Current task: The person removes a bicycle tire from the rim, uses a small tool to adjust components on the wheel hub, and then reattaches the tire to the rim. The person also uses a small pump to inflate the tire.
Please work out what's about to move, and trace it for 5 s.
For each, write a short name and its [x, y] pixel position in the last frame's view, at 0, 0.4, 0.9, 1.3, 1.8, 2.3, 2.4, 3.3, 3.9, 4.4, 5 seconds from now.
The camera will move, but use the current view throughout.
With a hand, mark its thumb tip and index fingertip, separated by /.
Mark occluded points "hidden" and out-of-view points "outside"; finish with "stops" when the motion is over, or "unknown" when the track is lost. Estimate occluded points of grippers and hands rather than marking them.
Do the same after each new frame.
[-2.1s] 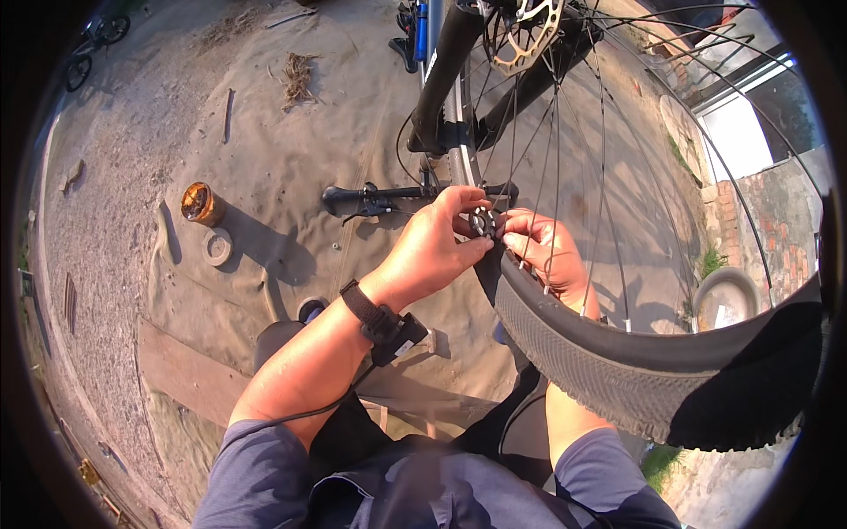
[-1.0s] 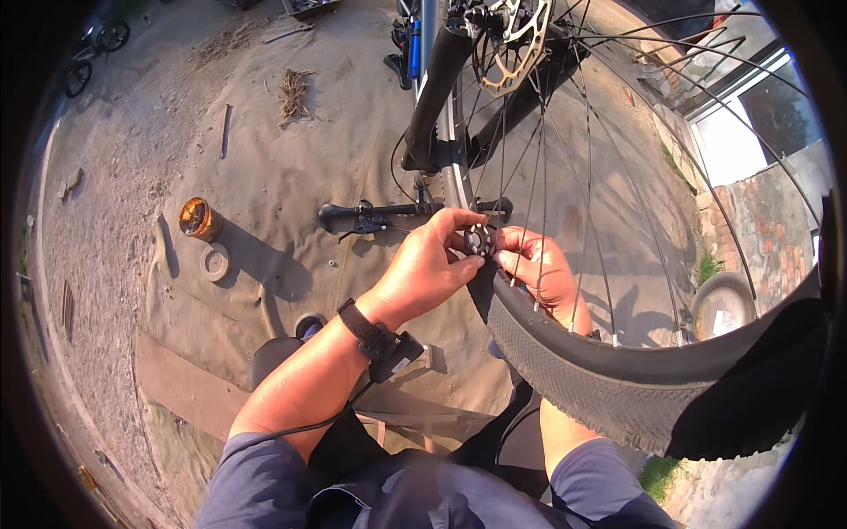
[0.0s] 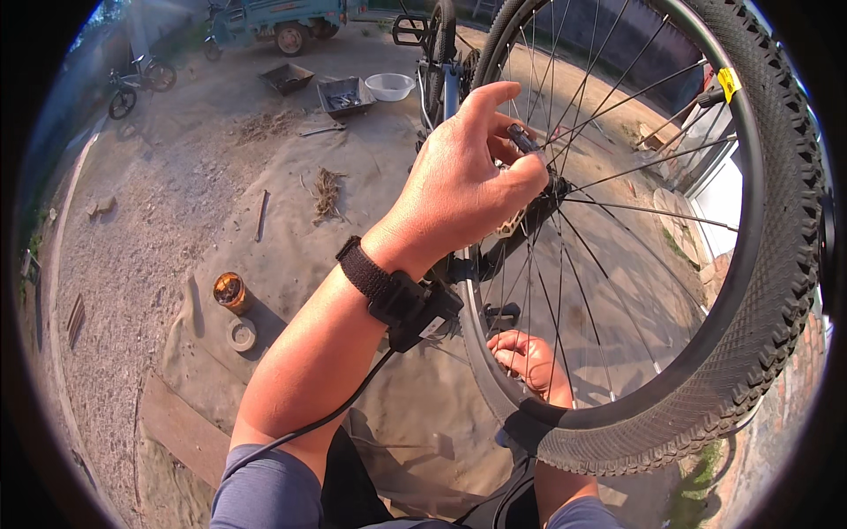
round metal spoke wrench: [521, 139] [533, 114] [462, 332] [483, 342] [486, 344] [491, 339] [492, 339] [494, 341] [495, 343] [498, 344] [502, 344]
left hand: [530, 162]/[511, 95] [552, 140]/[520, 69] [468, 347]/[461, 318] [486, 358]/[483, 329] [487, 360]/[488, 331] [488, 357]/[494, 325] [488, 359]/[495, 325] [487, 358]/[498, 326] [485, 358]/[493, 328] [487, 358]/[494, 332] [493, 356]/[495, 334]
right hand: [498, 354]/[494, 352] [498, 354]/[495, 348] [498, 349]/[493, 345] [502, 350]/[495, 344] [502, 349]/[493, 342] [501, 347]/[503, 341] [501, 347]/[504, 338] [502, 348]/[498, 330] [503, 349]/[500, 334] stops

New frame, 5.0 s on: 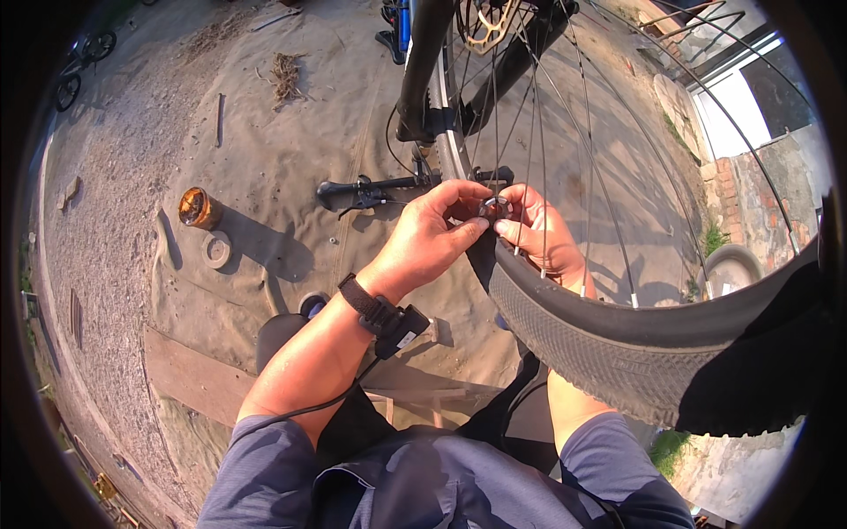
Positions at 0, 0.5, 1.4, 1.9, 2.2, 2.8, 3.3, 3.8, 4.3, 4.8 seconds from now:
left hand: [486, 224]/[487, 196] [483, 222]/[478, 210] [484, 224]/[480, 217] [482, 223]/[483, 214] [483, 221]/[483, 213] [481, 221]/[481, 214] [476, 221]/[478, 217] [482, 217]/[486, 210] [498, 205]/[490, 207] [508, 209]/[491, 212]

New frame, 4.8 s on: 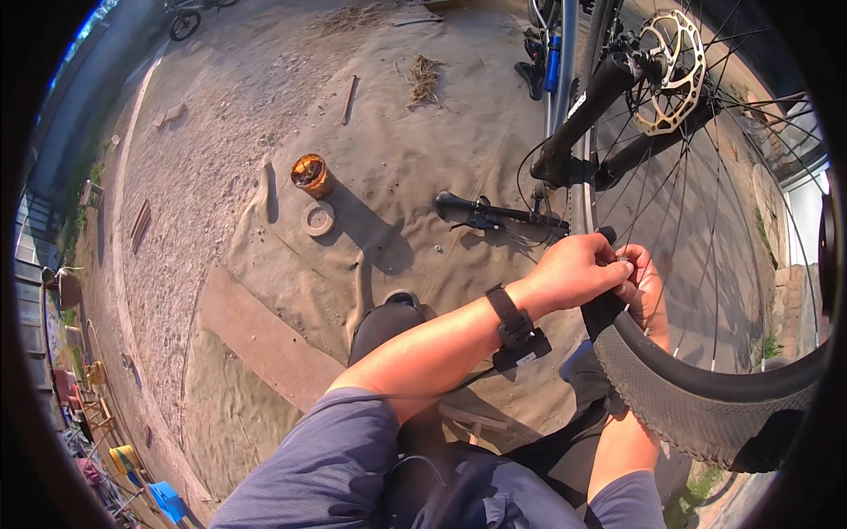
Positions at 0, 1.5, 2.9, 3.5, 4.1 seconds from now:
round metal spoke wrench: hidden [618, 266] [566, 249] [564, 264] hidden
left hand: [624, 269]/[606, 268] [613, 259]/[604, 263] [563, 213]/[576, 234] [576, 235]/[574, 250] [580, 238]/[577, 252]
right hand: [618, 284]/[620, 252] [619, 274]/[615, 256] [607, 281]/[608, 282] stops

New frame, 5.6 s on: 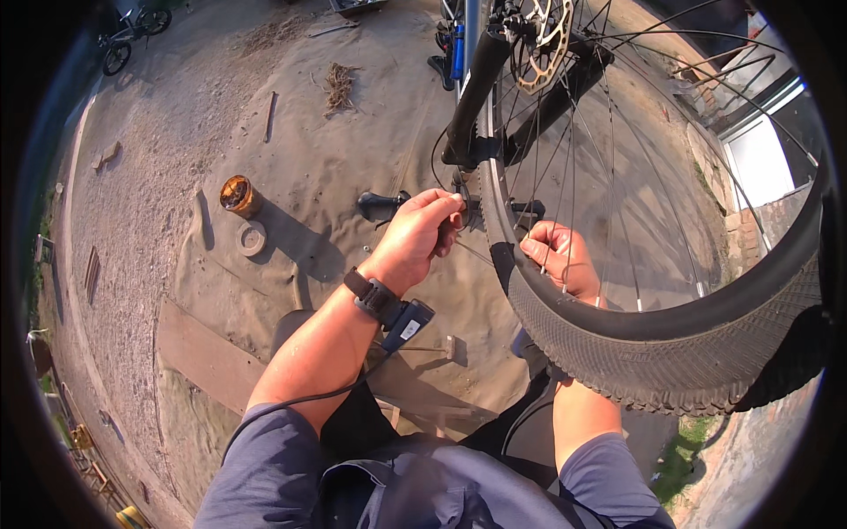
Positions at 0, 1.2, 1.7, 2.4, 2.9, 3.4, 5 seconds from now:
screwdriver with stars-and-stripes handle: hidden hidden hidden [347, 384] [349, 379] hidden [416, 148]
left hand: [458, 197]/[457, 205] [369, 327]/[371, 318] [368, 354]/[376, 349] [302, 409]/[301, 409] [344, 375]/[345, 373] [343, 383]/[342, 377] [435, 156]/[457, 146]
right hand: [522, 241]/[526, 249] [545, 243]/[556, 251] [550, 250]/[561, 255] [561, 230]/[569, 237] [575, 234]/[582, 241] [574, 252]/[578, 258] [532, 255]/[532, 261]

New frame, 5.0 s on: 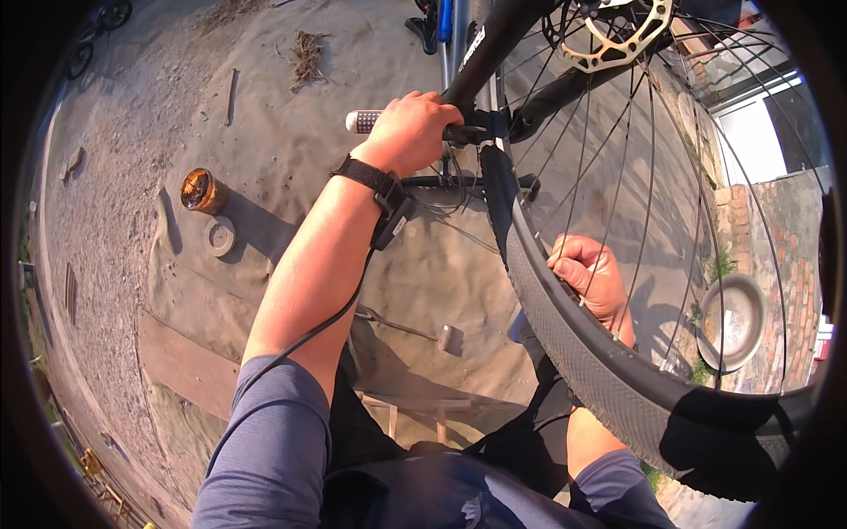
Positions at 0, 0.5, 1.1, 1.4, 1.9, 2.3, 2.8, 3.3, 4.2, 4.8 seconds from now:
screwdriver with stars-and-stripes handle: [404, 124] [406, 124] [409, 125] [408, 124] [401, 126] [392, 137] [418, 221] [446, 241] [412, 228] [452, 240]
left hand: [428, 134]/[454, 122] [430, 126]/[448, 115] [436, 122]/[449, 117] [436, 120]/[448, 116] [425, 123]/[435, 115] [398, 144]/[400, 127] [413, 189]/[419, 171] [428, 201]/[432, 200] [386, 184]/[384, 184] [320, 149]/[329, 145]
right hand: [554, 263]/[552, 269] [556, 265]/[552, 272] [556, 270]/[551, 269] [555, 269]/[550, 269] [561, 260]/[554, 265] [560, 250]/[549, 246] [516, 309]/[510, 308] [444, 285]/[435, 270] [418, 260]/[401, 266] [441, 261]/[425, 271]

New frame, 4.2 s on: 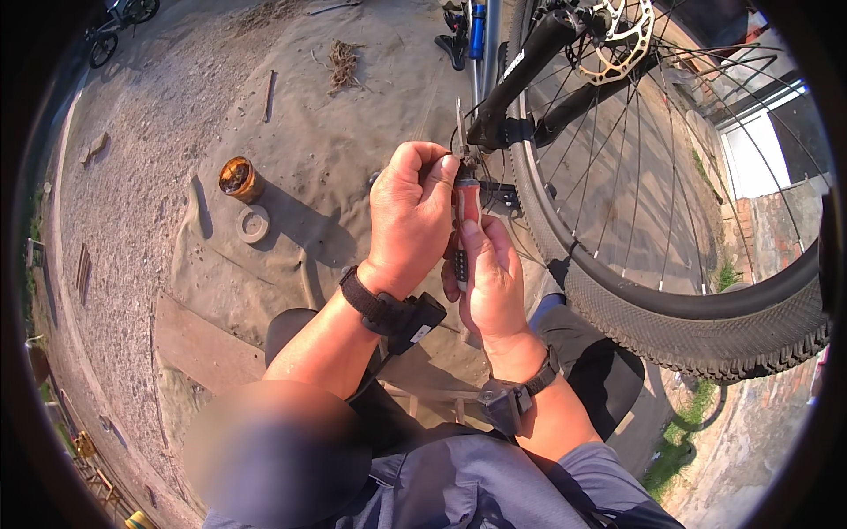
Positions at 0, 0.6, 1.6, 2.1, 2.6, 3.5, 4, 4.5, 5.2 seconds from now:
screwdriver with stars-and-stripes handle: [467, 198] [493, 217] [490, 222] [478, 220] [477, 214] [488, 215] [486, 211] [483, 217] [496, 208]
left hand: [451, 160]/[449, 161] [408, 125]/[413, 125] [403, 154]/[394, 160] [471, 182]/[486, 180] [466, 176]/[483, 177] [471, 177]/[490, 181] [456, 155]/[492, 169] [451, 154]/[484, 161] [498, 205]/[504, 226]
right hand: [474, 220]/[456, 229] [486, 232]/[470, 241] [513, 246]/[465, 254] [498, 247]/[462, 252] [495, 242]/[465, 244] [484, 250]/[481, 240] [475, 247]/[494, 230] [482, 250]/[478, 246] [499, 230]/[481, 228]

